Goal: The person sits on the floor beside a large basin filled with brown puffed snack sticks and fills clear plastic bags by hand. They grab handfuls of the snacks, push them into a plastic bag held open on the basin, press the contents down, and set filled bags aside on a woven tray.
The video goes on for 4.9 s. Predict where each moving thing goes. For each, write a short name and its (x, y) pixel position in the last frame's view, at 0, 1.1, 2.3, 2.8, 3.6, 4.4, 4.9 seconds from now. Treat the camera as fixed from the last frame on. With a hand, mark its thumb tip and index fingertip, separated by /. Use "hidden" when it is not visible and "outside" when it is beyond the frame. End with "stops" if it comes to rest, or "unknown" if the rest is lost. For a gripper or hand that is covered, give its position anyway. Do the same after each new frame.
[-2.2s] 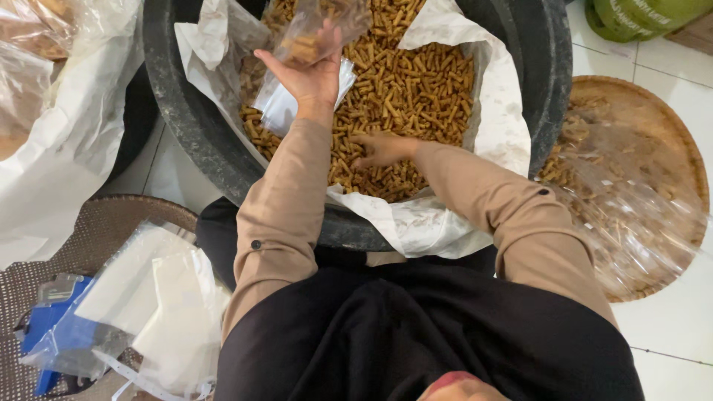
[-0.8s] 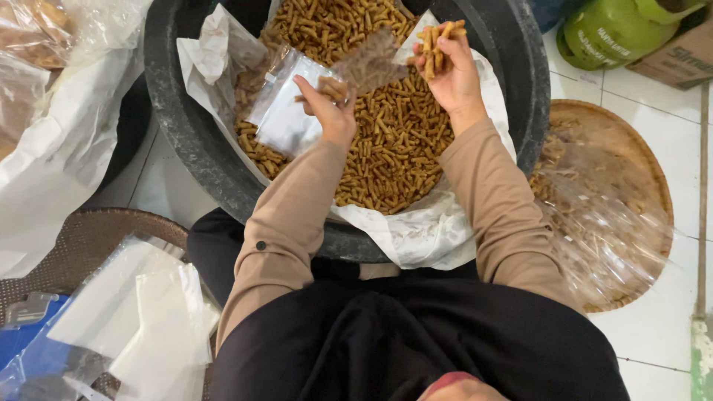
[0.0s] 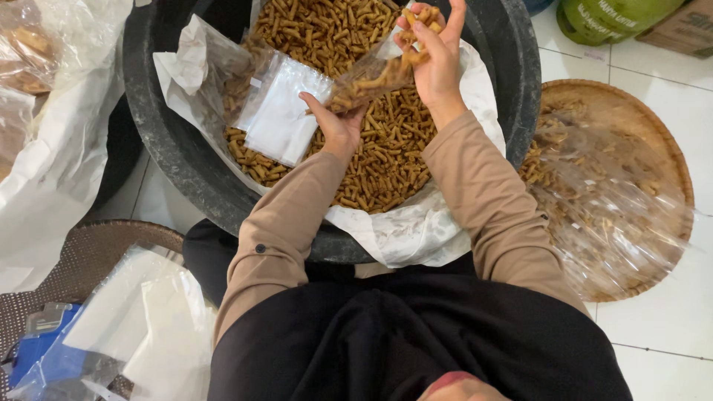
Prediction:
clear plastic bag: (373, 74) (313, 59) (686, 62) (634, 122) hidden hidden hidden
clear plastic bag: hidden hidden (303, 100) (305, 97) (322, 63) (299, 65) (355, 45)
left hand: (298, 95)/(335, 88) (262, 50)/(284, 35) (340, 119)/(316, 84) (313, 142)/(304, 111) (315, 62)/(311, 55) (279, 39)/(304, 56) (363, 61)/(372, 57)
right hand: (421, 29)/outside (351, 87)/(367, 79) (664, 85)/(708, 44) (636, 125)/(645, 109) (531, 3)/outside (346, 95)/(336, 76) (361, 76)/(356, 38)

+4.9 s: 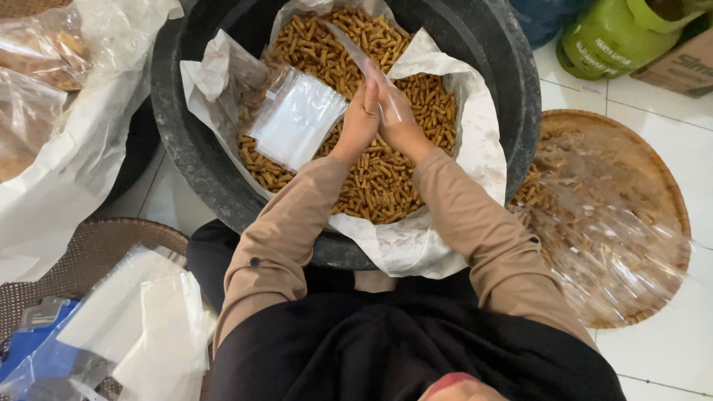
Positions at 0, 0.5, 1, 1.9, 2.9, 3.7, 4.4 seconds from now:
clear plastic bag: (363, 67) (394, 93) (362, 113) (291, 67) (319, 78) (327, 79) (310, 65)
handful of brown snack sticks: hidden hidden hidden hidden (355, 206) (379, 75) (304, 80)
left hand: (370, 81)/(379, 79) (386, 90)/(404, 94) (317, 62)/(311, 44) (238, 55)/(234, 66) (263, 67)/(279, 73) (262, 72)/(285, 79) (245, 84)/(281, 67)
right hand: (367, 95)/(364, 61) (374, 92)/(371, 56) (345, 132)/(324, 99) (324, 187)/(333, 153) (349, 219)/(336, 212) (379, 88)/(368, 79) (362, 19)/(361, 37)

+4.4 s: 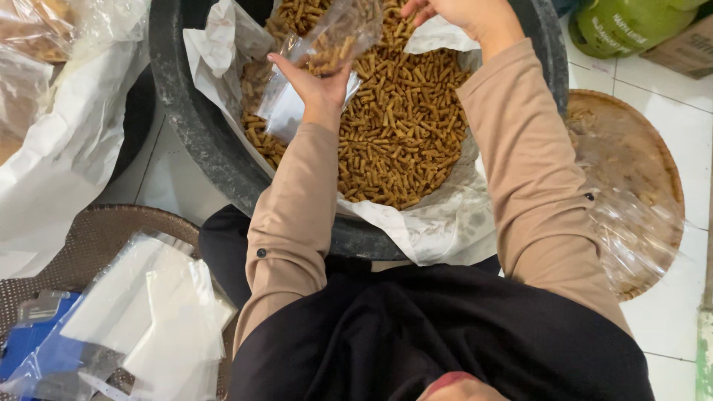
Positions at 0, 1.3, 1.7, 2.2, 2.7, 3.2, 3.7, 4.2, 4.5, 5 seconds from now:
clear plastic bag: (338, 38) (332, 37) (340, 41) (380, 62) (377, 55) (363, 57) (360, 48) (366, 60) (379, 74) (620, 74)
handful of brown snack sticks: hidden hidden (387, 127) (438, 28) (374, 64) hidden hidden hidden hidden hidden
left hand: (268, 58)/(302, 39) (263, 47)/(298, 27) (270, 54)/(293, 42) (305, 71)/(325, 70) (298, 83)/(334, 64) (288, 67)/(323, 41) (338, 33)/(345, 30) (357, 42)/(362, 44) (375, 54)/(383, 58) (392, 102)/(371, 77)
right hand: outside/(400, 9) (344, 197)/(321, 182) (380, 142)/(368, 125) (435, 14)/outside (449, 21)/(425, 22) (405, 53)/(396, 40) (377, 91)/(373, 68) (391, 79)/(387, 67) (397, 103)/(398, 60) (610, 113)/(649, 61)

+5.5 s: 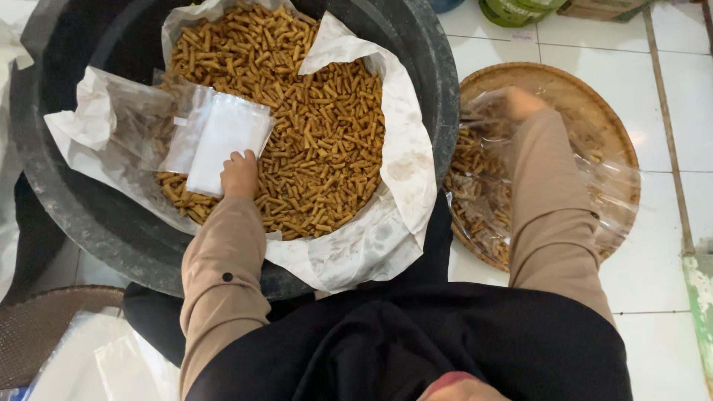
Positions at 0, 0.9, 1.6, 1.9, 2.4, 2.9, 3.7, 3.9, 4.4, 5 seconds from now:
clear plastic bag: (230, 143) (197, 89) (187, 108) (206, 86) (213, 87) (188, 94) (194, 106) (194, 98) (225, 75) (259, 93)
left hand: (249, 164)/(246, 152) (213, 76)/(200, 71) (182, 80)/(207, 88) (206, 83)/(199, 73) (212, 84)/(208, 79) (205, 78)/(211, 74) (182, 92)/(220, 86) (181, 91)/(201, 80) (218, 84)/(240, 74) (230, 84)/(267, 76)
right hand: (487, 115)/(473, 105) (224, 109)/(202, 100) (234, 126)/(218, 116) (244, 112)/(227, 102) (246, 116)/(226, 102) (255, 105)/(237, 93) (256, 122)/(236, 99) (261, 125)/(234, 101) (244, 116)/(230, 80) (259, 100)/(252, 70)

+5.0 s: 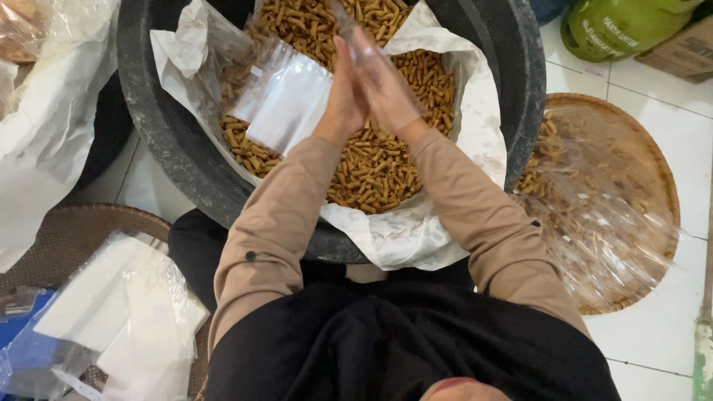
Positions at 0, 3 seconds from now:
right hand: (365, 68)/(363, 37) (352, 134)/(338, 121)

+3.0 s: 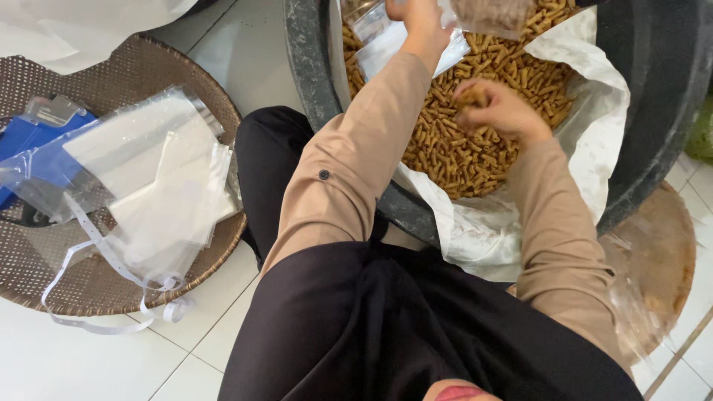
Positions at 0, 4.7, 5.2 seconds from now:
right hand: (466, 121)/(458, 100) (431, 197)/(435, 176) (475, 124)/(476, 119)

